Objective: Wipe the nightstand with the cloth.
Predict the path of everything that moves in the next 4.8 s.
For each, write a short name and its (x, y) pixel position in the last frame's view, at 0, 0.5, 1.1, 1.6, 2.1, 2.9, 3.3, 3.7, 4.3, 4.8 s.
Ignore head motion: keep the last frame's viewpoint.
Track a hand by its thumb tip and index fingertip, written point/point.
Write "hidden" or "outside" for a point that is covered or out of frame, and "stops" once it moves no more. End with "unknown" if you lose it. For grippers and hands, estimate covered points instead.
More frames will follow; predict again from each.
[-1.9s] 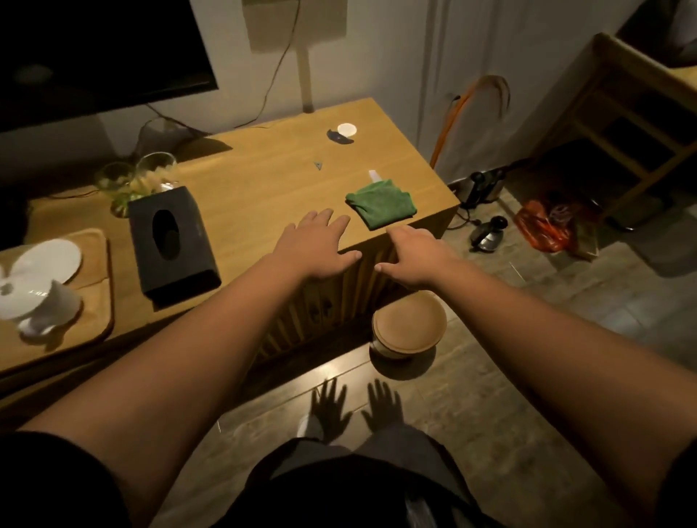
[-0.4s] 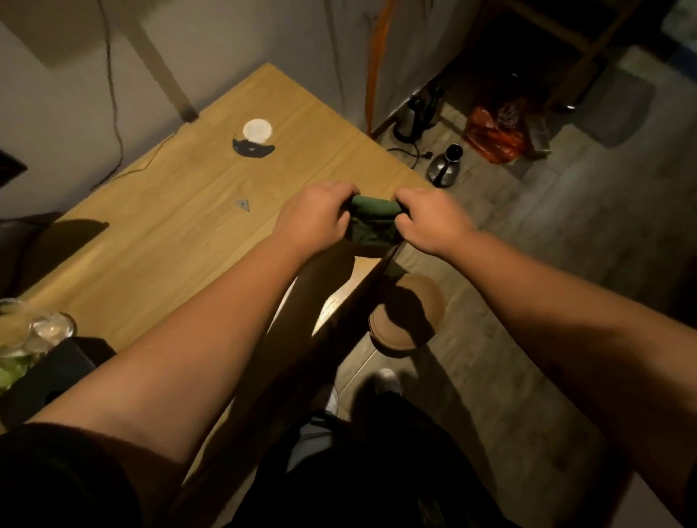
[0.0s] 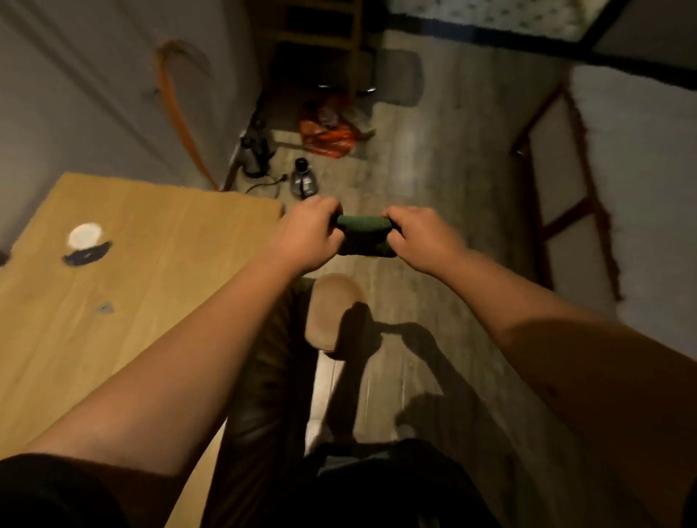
green cloth: (365, 234) outside outside outside outside outside outside outside outside outside
left hand: (337, 230)/(336, 219) outside outside outside outside outside outside outside outside outside
right hand: (393, 231)/(385, 225) outside outside outside outside outside outside outside outside outside

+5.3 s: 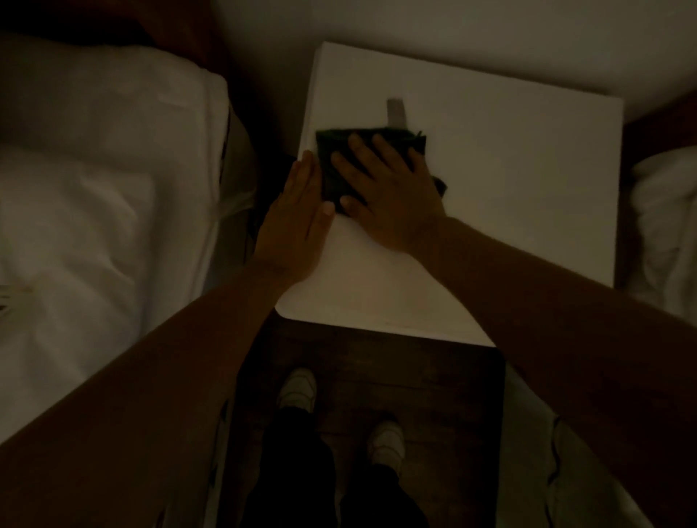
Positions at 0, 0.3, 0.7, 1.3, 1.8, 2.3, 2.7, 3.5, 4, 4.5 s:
green cloth: (372, 171) (365, 275) (393, 188) (434, 128) (428, 282) (533, 141) (527, 132) (562, 204) (581, 123) (576, 262)
left hand: (330, 200)/(314, 162) (329, 201)/(316, 165) (330, 203)/(314, 167) (369, 216)/(351, 170) (375, 209)/(365, 174) (412, 208)/(402, 176) (412, 209)/(399, 174) (411, 207)/(403, 175) stops
right hand: (343, 197)/(339, 155) (332, 312)/(327, 265) (368, 205)/(360, 167) (407, 152)/(403, 110) (400, 325)/(390, 270) (487, 161)/(507, 118) (486, 155)/(499, 112) (541, 227)/(547, 188) (561, 146)/(570, 110) (552, 279)/(564, 243)

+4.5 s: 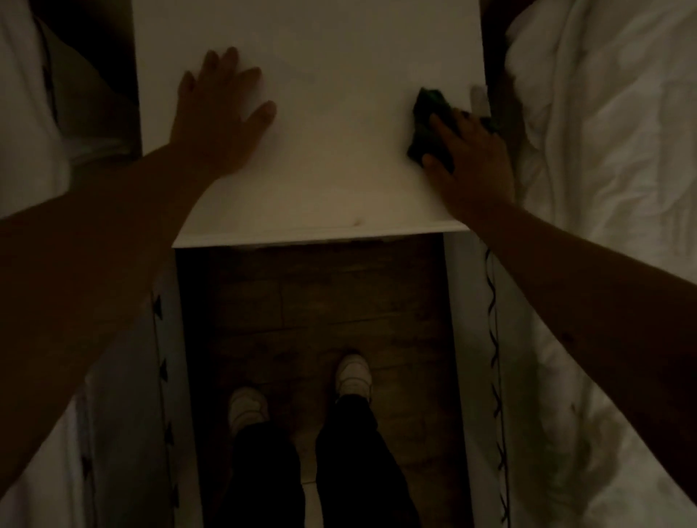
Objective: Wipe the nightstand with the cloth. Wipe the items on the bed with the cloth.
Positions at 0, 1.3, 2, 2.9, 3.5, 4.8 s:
green cloth: (446, 133) (213, 248) (84, 349) outside outside outside
left hand: (269, 107)/(253, 69) (181, 251)/(161, 231) (55, 328)/(51, 307) outside outside outside
right hand: (426, 155)/(436, 118) (219, 275)/(198, 235) (88, 384)/(55, 308) outside outside outside

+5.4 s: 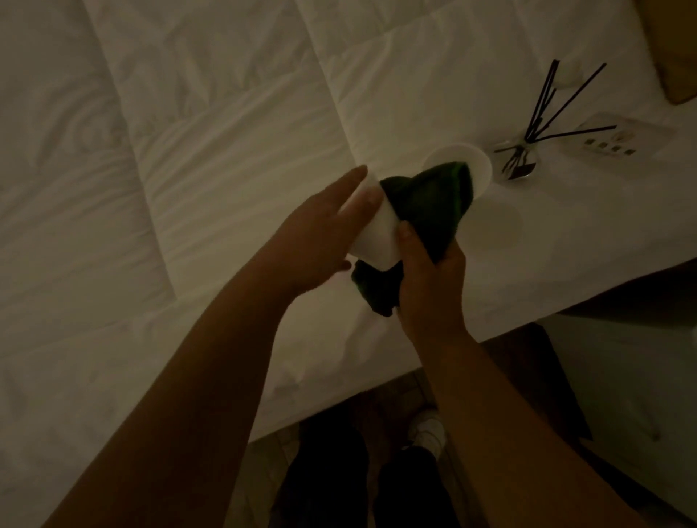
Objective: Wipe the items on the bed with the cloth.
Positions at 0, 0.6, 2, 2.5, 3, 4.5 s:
green cloth: (419, 223) (419, 229) (515, 240) (554, 236) (526, 215) (552, 236)
white cup: (372, 226) (368, 206) hidden (343, 187) stops
white cup: (460, 163) (460, 163) (460, 163) (463, 178) (489, 215) (540, 228)
left hand: (376, 190)/(364, 165) (402, 242)/(371, 153) (413, 219)/(377, 134) (481, 216)/(479, 139) (494, 260)/(520, 172) (553, 175)/(564, 192)
right hand: (397, 222)/(397, 206) (406, 237)/(394, 218) (507, 235)/(508, 216) (540, 224)/(546, 209) (529, 186)/(500, 183) (530, 246)/(550, 194)

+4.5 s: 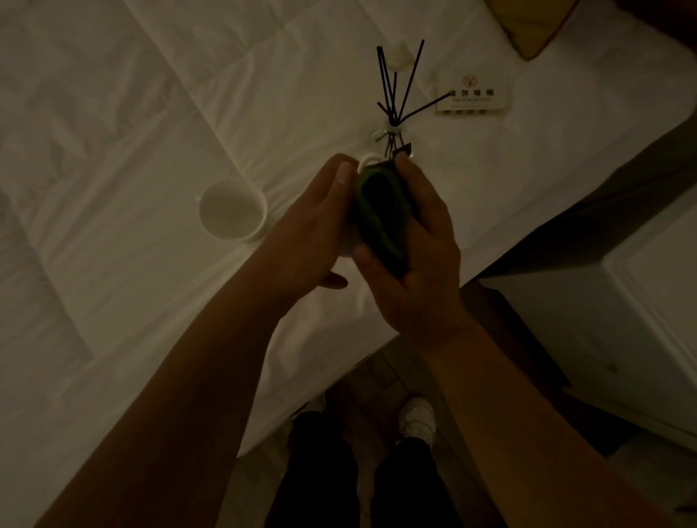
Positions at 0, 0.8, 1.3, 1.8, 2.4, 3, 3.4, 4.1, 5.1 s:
green cloth: (383, 216) (380, 249) (403, 241) (418, 226) (487, 171) (474, 125) (452, 125) (442, 160) (445, 178)
white cup: (355, 212) (360, 191) (306, 157) (316, 176) (293, 173) stops
reed diffuser with white rose: (394, 135) (394, 135) (394, 135) (394, 135) (394, 135) (422, 120) (433, 90) (434, 110) (427, 112)
left hand: (354, 160)/(380, 172) (371, 199)/(359, 140) (345, 171)/(310, 106) (349, 207)/(319, 139) (424, 141)/(353, 102) (431, 112)/(419, 99) (445, 87)/(447, 58) (454, 112)/(445, 67) (444, 119)/(426, 89)
right hand: (358, 230)/(378, 176) (409, 183)/(361, 185) (423, 204)/(400, 202) (443, 188)/(424, 181) (513, 137)/(490, 131) (466, 102)/(467, 97) (485, 44)/(432, 67) (482, 89)/(427, 80) (468, 102)/(404, 121)

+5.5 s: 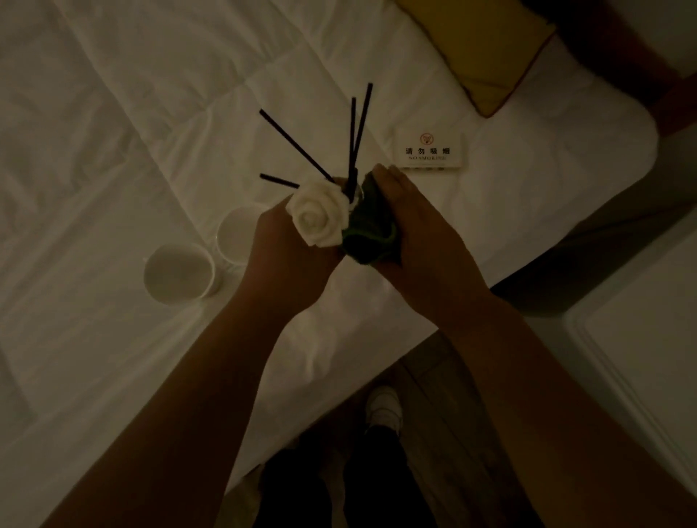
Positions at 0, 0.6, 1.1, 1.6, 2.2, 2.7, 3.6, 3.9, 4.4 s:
green cloth: (372, 223) (351, 231) (395, 231) (447, 219) (478, 189) (514, 161) (469, 156) (526, 170) (471, 201)
reed diffuser with white rose: (340, 201) (335, 190) (357, 194) (354, 202) stops
no-smoking sign: (428, 148) (428, 148) (428, 148) (428, 148) (428, 148) (440, 153) (467, 183) (495, 169) (506, 168)
left hand: (336, 228)/(332, 206) (314, 213)/(306, 188) (365, 202)/(363, 182) (361, 207)/(353, 192) (452, 242)/(411, 210) (436, 166)/(417, 164) (473, 186)/(467, 177) (471, 178)/(464, 168) (450, 186)/(497, 179)
right hand: (356, 250)/(378, 171) (360, 226)/(379, 166) (400, 240)/(407, 187) (436, 231)/(471, 167) (460, 209)/(511, 137) (493, 176)/(532, 136) (470, 164)/(471, 127) (523, 150)/(530, 126) (471, 219)/(470, 164)

